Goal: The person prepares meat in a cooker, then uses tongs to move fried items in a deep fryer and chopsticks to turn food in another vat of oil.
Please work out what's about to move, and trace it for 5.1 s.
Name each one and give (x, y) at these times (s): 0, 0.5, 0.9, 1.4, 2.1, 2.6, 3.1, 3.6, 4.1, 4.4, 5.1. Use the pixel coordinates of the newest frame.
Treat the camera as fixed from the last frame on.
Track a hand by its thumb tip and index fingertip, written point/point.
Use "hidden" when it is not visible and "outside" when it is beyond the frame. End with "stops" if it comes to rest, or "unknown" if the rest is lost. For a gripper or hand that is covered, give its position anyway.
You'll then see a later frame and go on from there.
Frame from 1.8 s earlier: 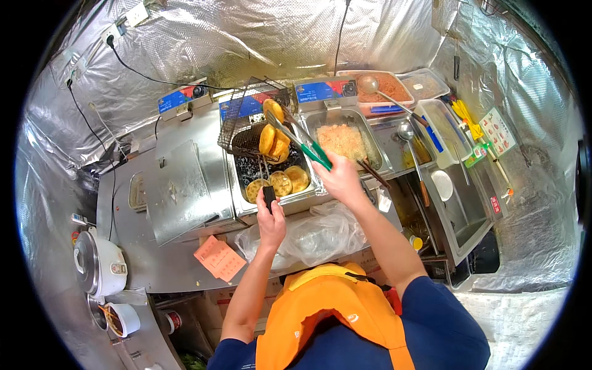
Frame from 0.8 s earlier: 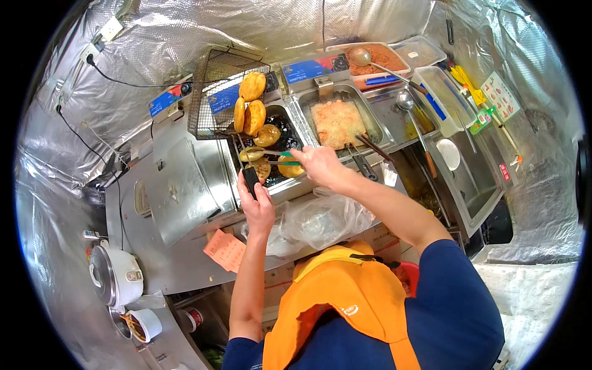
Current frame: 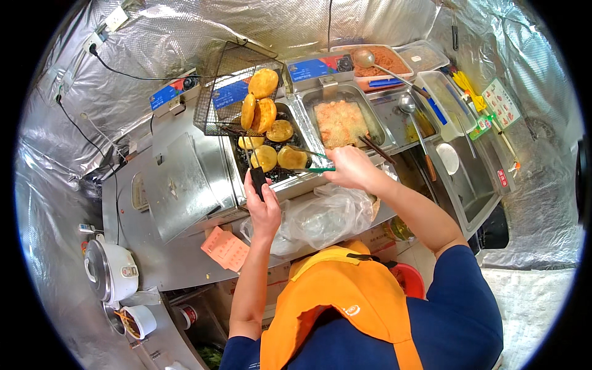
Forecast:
wire fry basket with black handle (patty basket): (235, 92) (235, 91) (240, 91) (257, 120) (254, 123) (256, 131) (268, 133) stops
green-handled metal tongs: (309, 162) (309, 159) (311, 142) (294, 141) (287, 118) (278, 128) (274, 141) stops
pair of long dark chopsticks: (376, 150) (376, 150) (376, 150) (376, 150) (376, 150) (376, 150) (376, 150) (382, 138) (365, 112) (354, 117) (360, 114)
wire fry basket with black handle (meat basket): (341, 125) (341, 125) (341, 125) (341, 125) (341, 125) (341, 125) (341, 125) (358, 119) (353, 122) stops
bunch of golden fried patties: (260, 103) (259, 102) (262, 103) (277, 121) (272, 114) (272, 124) (280, 121) stops
left hand: (265, 185)/(252, 169) (265, 185)/(252, 169) (268, 184)/(255, 169) (294, 182)/(283, 171) (284, 135)/(288, 135) (277, 157)/(284, 154) (323, 196)/(329, 193) (370, 179)/(357, 168) (378, 177)/(373, 167) stops
right hand: (328, 172)/(335, 166) (328, 169)/(336, 169) (329, 157)/(334, 155) (310, 153)/(316, 151) (308, 129)/(317, 127) (298, 146)/(304, 133) (396, 138)/(382, 120) (371, 136)/(370, 134) (365, 104)/(365, 107) (347, 112)/(346, 111) (364, 108)/(363, 109)

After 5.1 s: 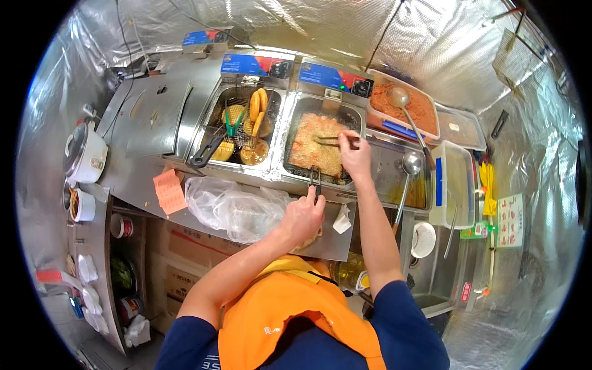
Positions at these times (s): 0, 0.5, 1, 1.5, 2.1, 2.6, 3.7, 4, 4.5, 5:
pair of long dark chopsticks: (337, 141) (344, 132) (339, 127) (354, 133) (346, 154) (333, 151) (339, 142) (351, 140) (356, 150) (348, 147)
left hand: (318, 213)/(318, 202) (312, 211)/(314, 201) (310, 209)/(313, 196) (311, 208)/(313, 197) (315, 209)/(316, 199) (312, 209)/(314, 198) (306, 233)/(309, 214) (301, 237)/(305, 223) (316, 221)/(319, 207) (315, 221)/(319, 207)
right hand: (344, 137)/(344, 137) (348, 130)/(347, 129) (338, 128)/(337, 125) (340, 129)/(340, 127) (351, 149)/(348, 148) (333, 146)/(332, 145) (341, 137)/(341, 139) (352, 131)/(352, 135) (352, 145)/(354, 139) (343, 142)/(342, 138)

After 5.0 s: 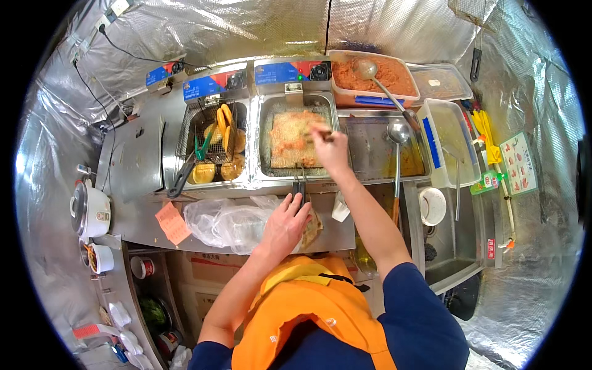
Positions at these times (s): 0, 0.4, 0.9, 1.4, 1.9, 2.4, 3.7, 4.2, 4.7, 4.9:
pair of long dark chopsticks: (322, 135) (318, 129) (313, 131) (305, 127) (306, 130) (313, 128) (344, 131) (336, 150) (318, 141) (326, 130)
right hand: (315, 132)/(314, 128) (310, 128)/(309, 125) (313, 122)/(310, 120) (316, 119)/(316, 125) (310, 121)/(309, 114) (316, 119)/(315, 117) (339, 121)/(338, 120) (337, 140)/(334, 138) (318, 133)/(316, 131) (321, 121)/(319, 121)

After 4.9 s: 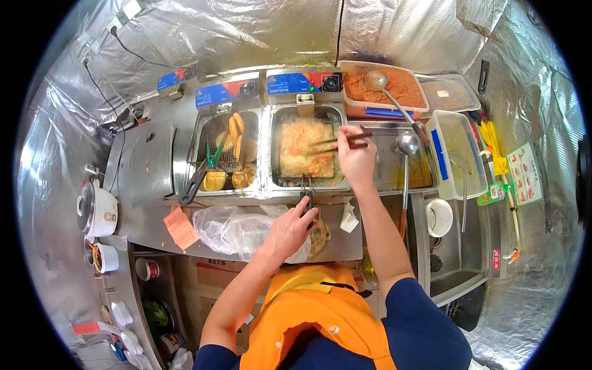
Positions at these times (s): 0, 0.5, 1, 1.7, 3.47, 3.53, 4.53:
pair of long dark chopsticks: (339, 142) (326, 134) (331, 127) (341, 147) (341, 158) (343, 158) (362, 165)
left hand: (314, 226)/(313, 208) (302, 244)/(301, 223) (308, 236)/(305, 219) (303, 237)/(303, 219) (237, 264)/(238, 256) (240, 265)/(242, 257) (252, 274)/(254, 267)
right hand: (335, 133)/(333, 133) (323, 126)/(322, 128) (329, 123)/(330, 127) (341, 139)/(339, 141) (348, 142)/(348, 143) (351, 145)/(349, 146) (366, 150)/(363, 157)

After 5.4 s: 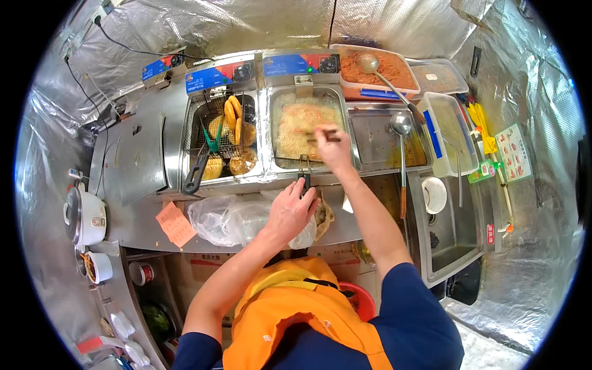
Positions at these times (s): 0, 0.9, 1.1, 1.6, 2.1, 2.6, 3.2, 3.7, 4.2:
pair of long dark chopsticks: (324, 136) (333, 120) (334, 112) (322, 116) (336, 110) (345, 140) (336, 132) (351, 132) (359, 157)
left hand: (315, 202)/(310, 191) (314, 204)/(315, 197) (313, 201)/(313, 194) (314, 202)/(313, 196) (316, 204)/(315, 198) (319, 204)/(316, 200) (315, 201)/(314, 195) (270, 234)/(269, 216) (218, 258)/(217, 247)
right hand: (319, 128)/(317, 131) (326, 114)/(325, 116) (326, 108)/(325, 111) (320, 104)/(318, 112) (331, 103)/(331, 110) (344, 129)/(343, 134) (335, 113)/(337, 117) (351, 118)/(348, 125) (357, 146)/(358, 148)

